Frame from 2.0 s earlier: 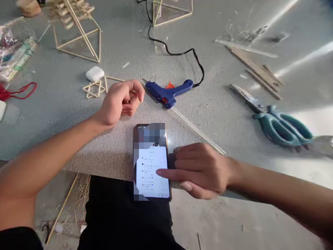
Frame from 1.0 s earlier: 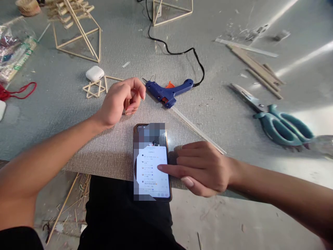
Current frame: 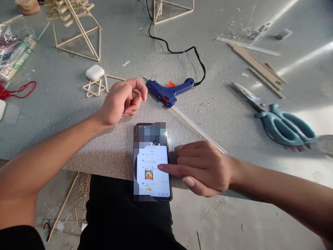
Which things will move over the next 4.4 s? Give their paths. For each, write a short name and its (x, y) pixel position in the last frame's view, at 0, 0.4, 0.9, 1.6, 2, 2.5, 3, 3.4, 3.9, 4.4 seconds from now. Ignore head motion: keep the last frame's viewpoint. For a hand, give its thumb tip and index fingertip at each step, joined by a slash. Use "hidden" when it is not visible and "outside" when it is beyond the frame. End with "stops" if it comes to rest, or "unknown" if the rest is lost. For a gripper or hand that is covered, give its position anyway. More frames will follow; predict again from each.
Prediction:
right hand: (186, 182)/(160, 169) (177, 162)/(160, 154) (183, 188)/(158, 176) (193, 208)/(163, 188) (193, 207)/(163, 188) (191, 205)/(161, 187) (183, 185)/(158, 169) (188, 199)/(159, 180) (186, 202)/(161, 184) (180, 176)/(155, 159)

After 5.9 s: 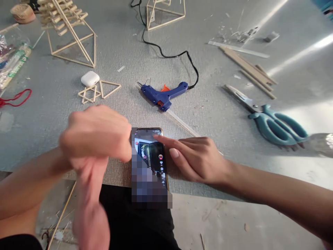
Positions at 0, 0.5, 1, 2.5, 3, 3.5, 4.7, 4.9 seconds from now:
right hand: (173, 152)/(157, 140) (173, 142)/(156, 132) (179, 135)/(162, 127) (156, 188)/(178, 139) (176, 181)/(171, 152) (173, 174)/(155, 156) (164, 168)/(171, 133) (166, 174)/(159, 144)

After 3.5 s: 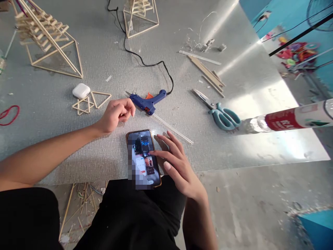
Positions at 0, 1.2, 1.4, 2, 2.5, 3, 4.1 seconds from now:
left hand: (130, 111)/(130, 117) (132, 106)/(128, 119) (132, 107)/(128, 119) (127, 102)/(129, 116) (127, 102)/(129, 116) (126, 113)/(131, 117) (126, 113)/(130, 117)
right hand: (163, 164)/(150, 153) (157, 161)/(159, 135) (159, 165)/(151, 144) (147, 173)/(138, 153) (201, 150)/(197, 148) (186, 149)/(188, 144) (179, 150)/(178, 147)

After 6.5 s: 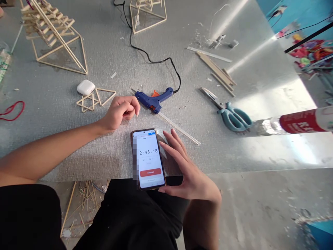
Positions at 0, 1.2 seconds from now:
right hand: (158, 189)/(160, 143) (160, 169)/(165, 137)

